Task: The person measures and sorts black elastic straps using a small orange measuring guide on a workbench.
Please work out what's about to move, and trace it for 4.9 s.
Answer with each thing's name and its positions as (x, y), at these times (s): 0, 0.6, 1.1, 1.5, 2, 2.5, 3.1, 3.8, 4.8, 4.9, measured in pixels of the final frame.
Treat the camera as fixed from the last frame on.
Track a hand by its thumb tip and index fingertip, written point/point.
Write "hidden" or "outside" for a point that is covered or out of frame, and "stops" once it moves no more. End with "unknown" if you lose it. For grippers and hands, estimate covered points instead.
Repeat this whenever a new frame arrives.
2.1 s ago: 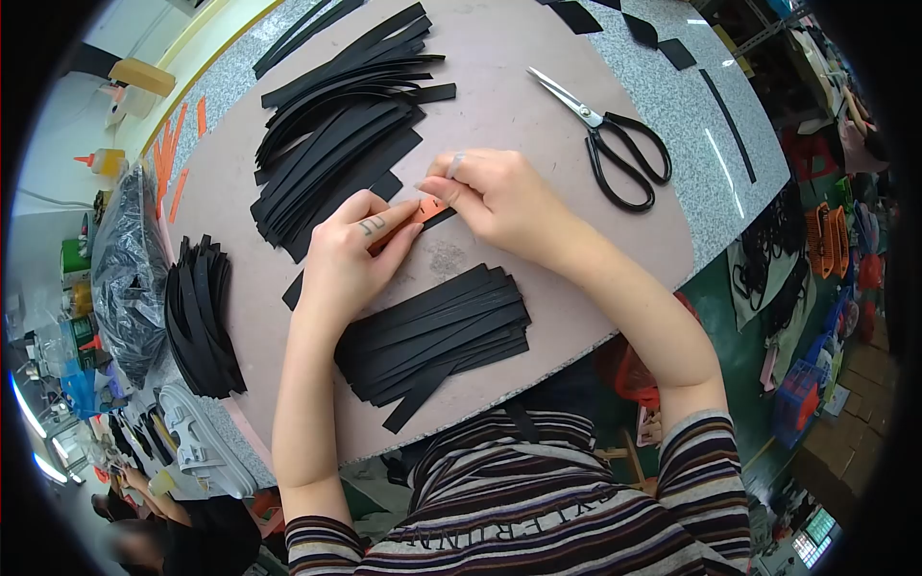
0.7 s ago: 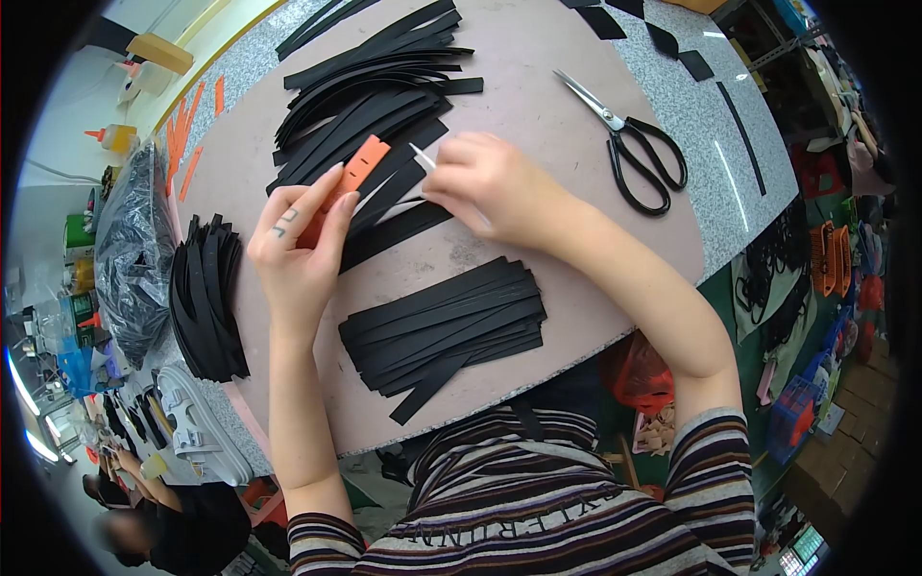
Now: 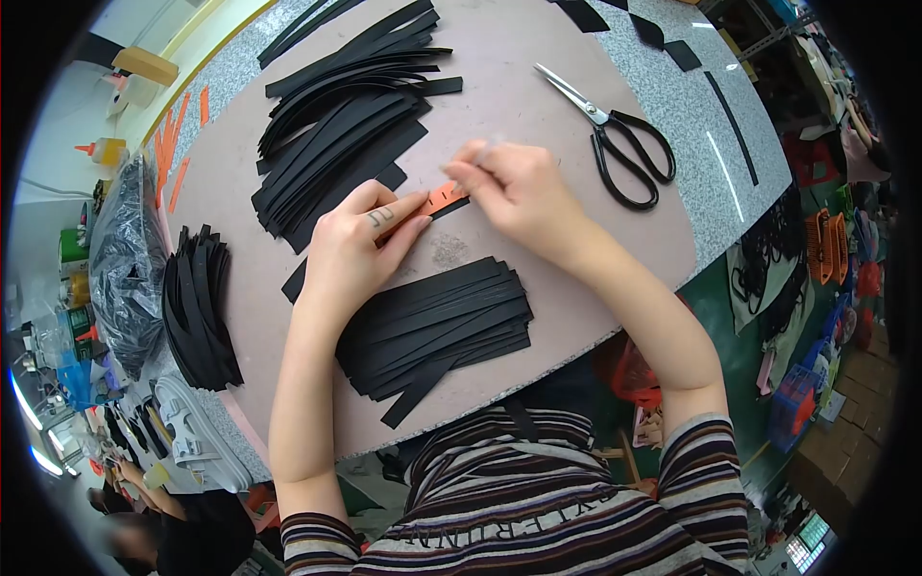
orange measuring guide: (432, 203) (394, 174) (348, 192) (432, 208) (411, 218) (249, 223) (398, 240) (407, 222) (352, 198) (332, 186)
thin silver marking pen: (473, 161) (449, 174) (435, 271) (500, 168) (438, 182) (430, 302) (497, 174) (428, 184) (451, 212) (433, 200)
black elastic strap: (444, 210) (444, 210) (394, 301) (411, 288) (411, 288) hidden hidden hidden hidden hidden
black elastic strap: hidden hidden (385, 224) (389, 229) (386, 268) (384, 307) (407, 295) hidden hidden hidden
black elastic strap: (386, 180) (386, 180) (386, 180) (386, 180) (386, 180) (386, 180) (381, 231) hidden (390, 269) (376, 256)
left hand: (419, 219)/(422, 189) (381, 192)/(378, 165) (340, 214)/(334, 183) (415, 225)/(420, 200) (414, 226)/(417, 207) (247, 248)/(229, 222) (388, 257)/(386, 228) (398, 237)/(399, 214) (342, 217)/(334, 186) (327, 210)/(313, 178)
right hand: (451, 168)/(463, 173) (431, 196)/(449, 197) (472, 297)/(450, 286) (472, 178)/(473, 175) (414, 197)/(432, 200) (454, 311)/(424, 301) (465, 173)/(449, 141) (404, 197)/(425, 203) (473, 254)/(467, 241) (463, 229)/(455, 215)

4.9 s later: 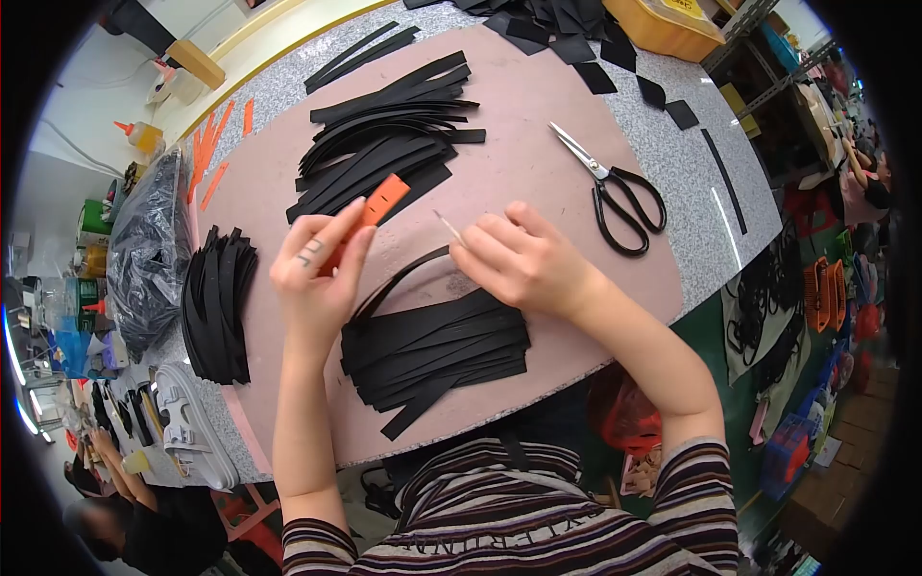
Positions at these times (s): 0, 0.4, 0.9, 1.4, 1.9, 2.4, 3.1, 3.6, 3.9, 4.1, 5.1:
orange measuring guide: (372, 210) (360, 224) (369, 229) (439, 254) (451, 259) (378, 211) (312, 231) (351, 222) (455, 234) (460, 232) (389, 233)
thin silver marking pen: (454, 233) (452, 220) (466, 243) (555, 248) (484, 233) (434, 273) (405, 176) (412, 239) (545, 176) (546, 192) (434, 206)
black elastic strap: (401, 275) (403, 269) (402, 275) (451, 261) (420, 271) (389, 282) (412, 315) (412, 315) hidden hidden hidden
black elastic strap: hidden hidden hidden hidden hidden hidden hidden (398, 267) (473, 241) (473, 241) (406, 264)
black elastic strap: hidden hidden hidden hidden hidden hidden hidden (389, 228) (418, 206) stops
left hand: (364, 230)/(357, 200) (352, 245)/(345, 216) (359, 247)/(353, 220) (425, 268)/(430, 244) (444, 272)/(447, 254) (374, 230)/(372, 205) (304, 253)/(295, 224) (343, 244)/(334, 213) (443, 250)/(442, 224) (451, 248)/(450, 228) (375, 247)/(376, 228)
right hand: (477, 260)/(472, 248) (464, 250)/(466, 245) (444, 261)/(458, 245) (519, 241)/(510, 226) (462, 240)/(474, 243) (434, 274)/(424, 261) (416, 185)/(396, 176) (432, 267)/(416, 254) (513, 162)/(501, 149) (519, 179)/(516, 186) (440, 249)/(437, 234)

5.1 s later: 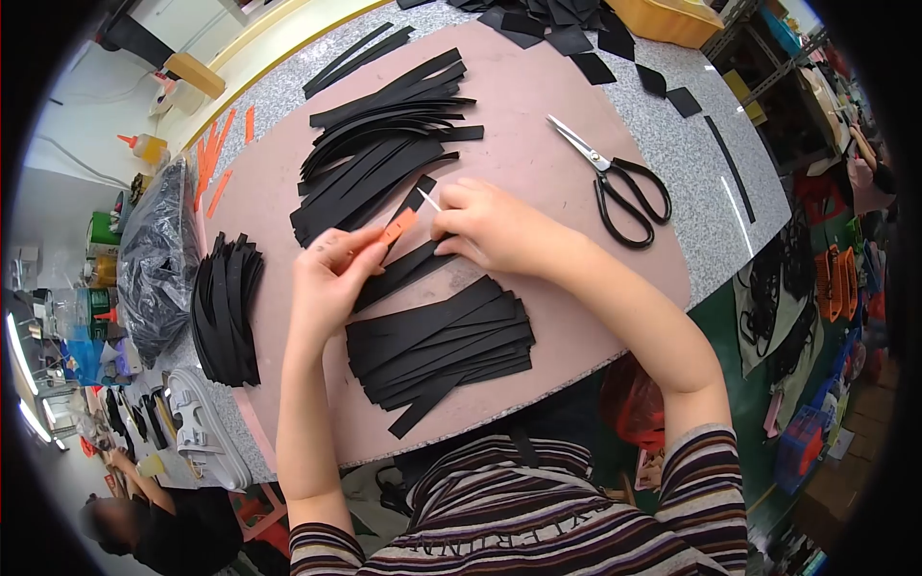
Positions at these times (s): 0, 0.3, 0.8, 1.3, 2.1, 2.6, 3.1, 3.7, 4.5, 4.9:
orange measuring guide: (390, 233) (356, 220) (315, 211) (462, 228) (372, 191) (459, 235) (464, 241) (392, 201) (468, 234) (454, 241)
thin silver marking pen: (434, 204) (436, 202) (447, 297) (509, 191) (425, 227) (552, 249) (499, 218) (458, 217) (520, 198) (473, 210)
black elastic strap: (408, 264) (411, 254) (413, 315) (440, 305) hidden hidden hidden hidden hidden hidden
black elastic strap: hidden hidden (422, 256) (422, 256) (405, 270) (472, 231) (472, 231) (419, 263) (453, 299) hidden
left hand: (377, 247)/(377, 229) (347, 235)/(344, 218) (306, 230)/(303, 209) (450, 246)/(450, 224) (366, 211)/(360, 191) (446, 251)/(446, 229) (458, 255)/(461, 233) (385, 219)/(378, 193) (459, 251)/(457, 230) (461, 251)/(461, 230)
right hand: (441, 247)/(437, 232) (439, 240)/(443, 231) (472, 330)/(473, 322) (497, 192)/(497, 195) (449, 257)/(438, 244) (528, 243)/(513, 210) (478, 223)/(484, 224) (467, 248)/(463, 240) (501, 204)/(502, 205) (458, 220)/(473, 225)

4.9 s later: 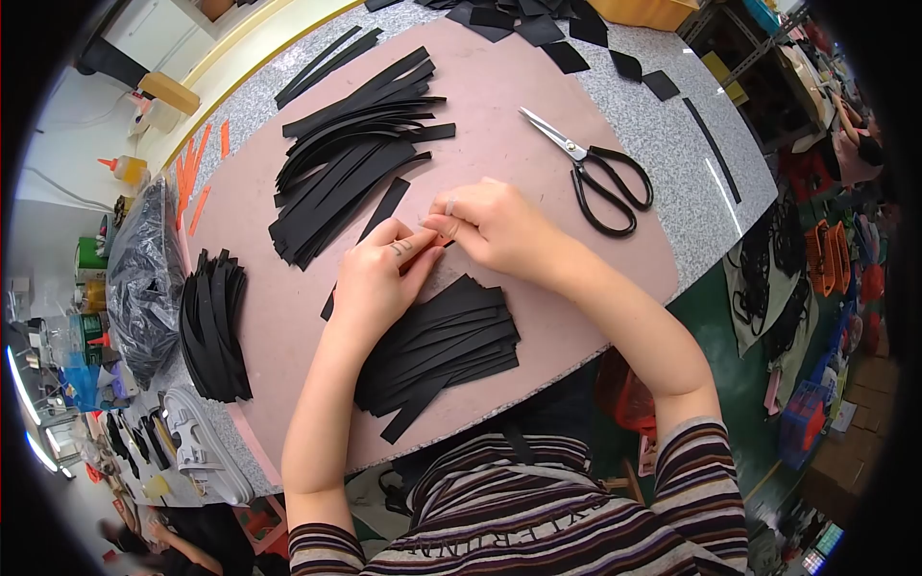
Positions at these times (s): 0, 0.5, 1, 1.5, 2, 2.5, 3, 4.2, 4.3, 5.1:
orange measuring guide: (431, 242) (360, 218) (360, 211) (445, 230) (446, 231) (388, 202) (326, 214) (440, 235) (442, 234) (352, 199)
thin silver marking pen: (447, 210) (422, 208) (423, 194) (550, 207) (473, 191) (460, 223) (417, 209) (452, 194) (455, 192) (431, 286)
black elastic strap: (445, 245) (390, 262) (385, 239) (433, 299) hidden hidden hidden hidden hidden hidden
black elastic strap: hidden hidden (460, 237) (460, 237) (460, 237) (460, 237) (460, 237) (460, 237) (460, 237) (415, 312)
black elastic strap: (379, 217) (379, 217) (379, 217) (379, 217) (379, 217) (379, 217) (379, 217) (379, 217) (379, 217) (389, 297)
left hand: (438, 252)/(437, 231) (353, 234)/(345, 214) (353, 230)/(345, 206) (437, 246)/(434, 222) (442, 246)/(442, 225) (381, 219)/(375, 197) (315, 234)/(310, 210) (442, 245)/(442, 225) (441, 246)/(442, 226) (344, 221)/(335, 196)
right hand: (431, 221)/(448, 225) (431, 249)/(437, 242) (426, 226)/(423, 220) (521, 194)/(507, 175) (454, 204)/(458, 202) (441, 228)/(442, 217) (416, 240)/(420, 234) (436, 213)/(443, 210) (433, 213)/(452, 217) (460, 312)/(449, 299)

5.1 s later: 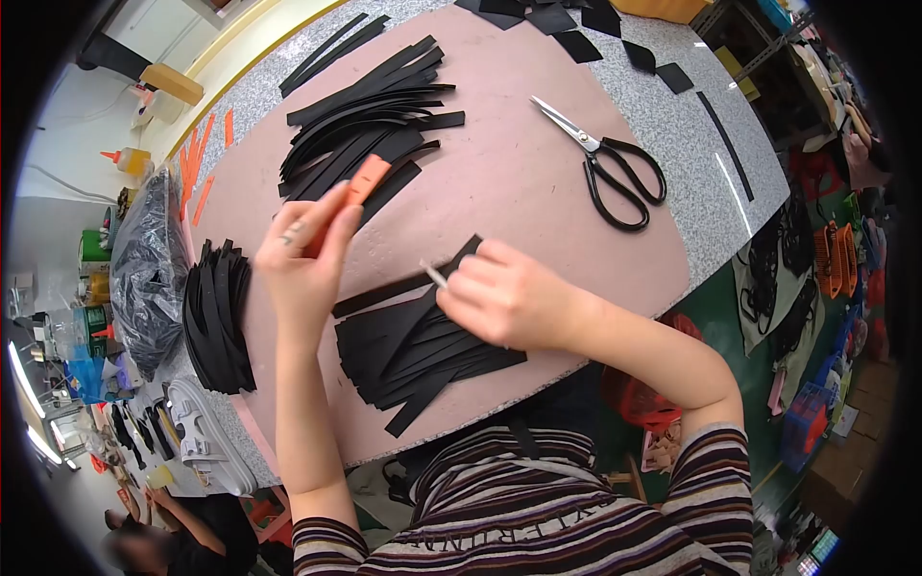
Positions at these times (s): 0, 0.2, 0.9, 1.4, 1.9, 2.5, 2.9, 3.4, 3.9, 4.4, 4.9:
orange measuring guide: (357, 189) (370, 192) (460, 260) (459, 266) (432, 270) (425, 222) (414, 230) (265, 209) (272, 233) (286, 227) (440, 226)
thin silver marking pen: (438, 278) (437, 221) (571, 227) (486, 230) (425, 193) (461, 189) (415, 190) (362, 250) (350, 162) (396, 236) (519, 162)
black elastic strap: (395, 289) (402, 281) hidden hidden hidden (413, 281) stops
black elastic strap: (379, 199) (379, 199) (379, 199) (379, 199) (355, 233) (383, 239) (370, 252) (354, 269) (405, 314) hidden hidden
black elastic strap: hidden hidden hidden hidden hidden hidden hidden hidden hidden (366, 276) (454, 229)
black elastic strap: hidden hidden hidden hidden hidden hidden hidden hidden hidden (339, 243) (370, 233)
left hand: (349, 211)/(339, 186) (364, 216)/(355, 190) (443, 279)/(451, 252) (448, 280)/(454, 261) (415, 288)/(421, 263) (408, 239)/(413, 214) (409, 239)/(417, 219) (262, 237)/(246, 212) (271, 258)/(251, 232) (285, 253)/(268, 224) (434, 247)/(434, 220)
right hand: (468, 305)/(457, 292) (462, 254)/(456, 244) (543, 221)/(532, 211) (464, 243)/(479, 247) (444, 222)/(415, 201) (443, 190)/(450, 194) (402, 201)/(420, 206) (398, 278)/(381, 266) (373, 180)/(371, 179) (419, 252)/(399, 249) (498, 160)/(489, 164)

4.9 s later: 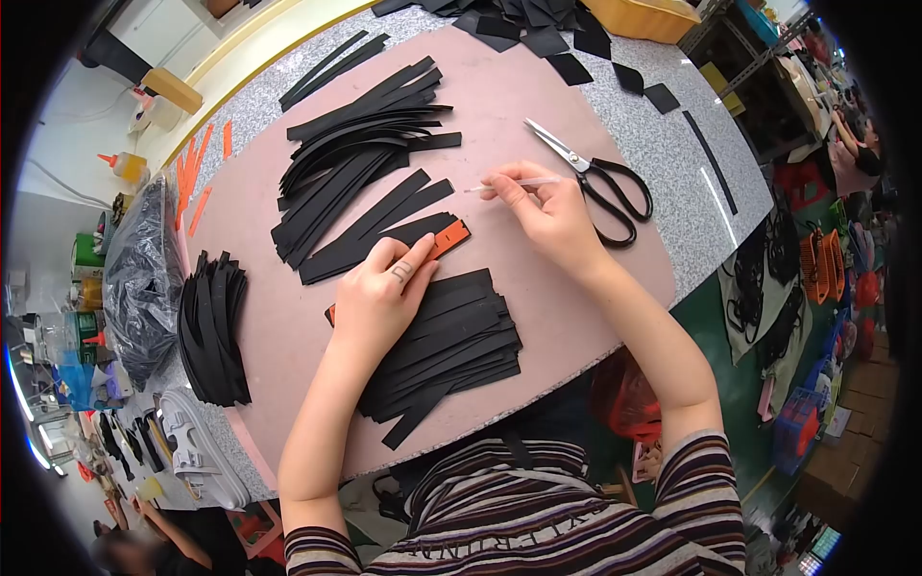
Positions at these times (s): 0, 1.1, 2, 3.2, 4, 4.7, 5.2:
orange measuring guide: (438, 243) (338, 211) (333, 232) (429, 241) (419, 267) (338, 228) (329, 232)
thin silver marking pen: (514, 183) (410, 231) (404, 224) (500, 251) (453, 240) (403, 223) (406, 246)
black elastic strap: (451, 246) (378, 286) (376, 284) (442, 288) (442, 288) (442, 288) hidden
black elastic strap: (389, 239) (389, 239) (389, 239) (443, 252) (405, 272) (375, 288) (373, 296)
left hand: (432, 263)/(432, 237) (338, 233)/(327, 209) (333, 254)/(321, 228) (419, 259)/(415, 231) (430, 263)/(431, 240) (334, 248)/(324, 221) (325, 250)/(314, 224)
right hand: (495, 181)/(486, 185) (437, 268)/(423, 256) (425, 273)/(423, 255) (486, 252)/(468, 231) (429, 252)/(438, 245) (423, 270)/(421, 256) (426, 285)/(427, 275)

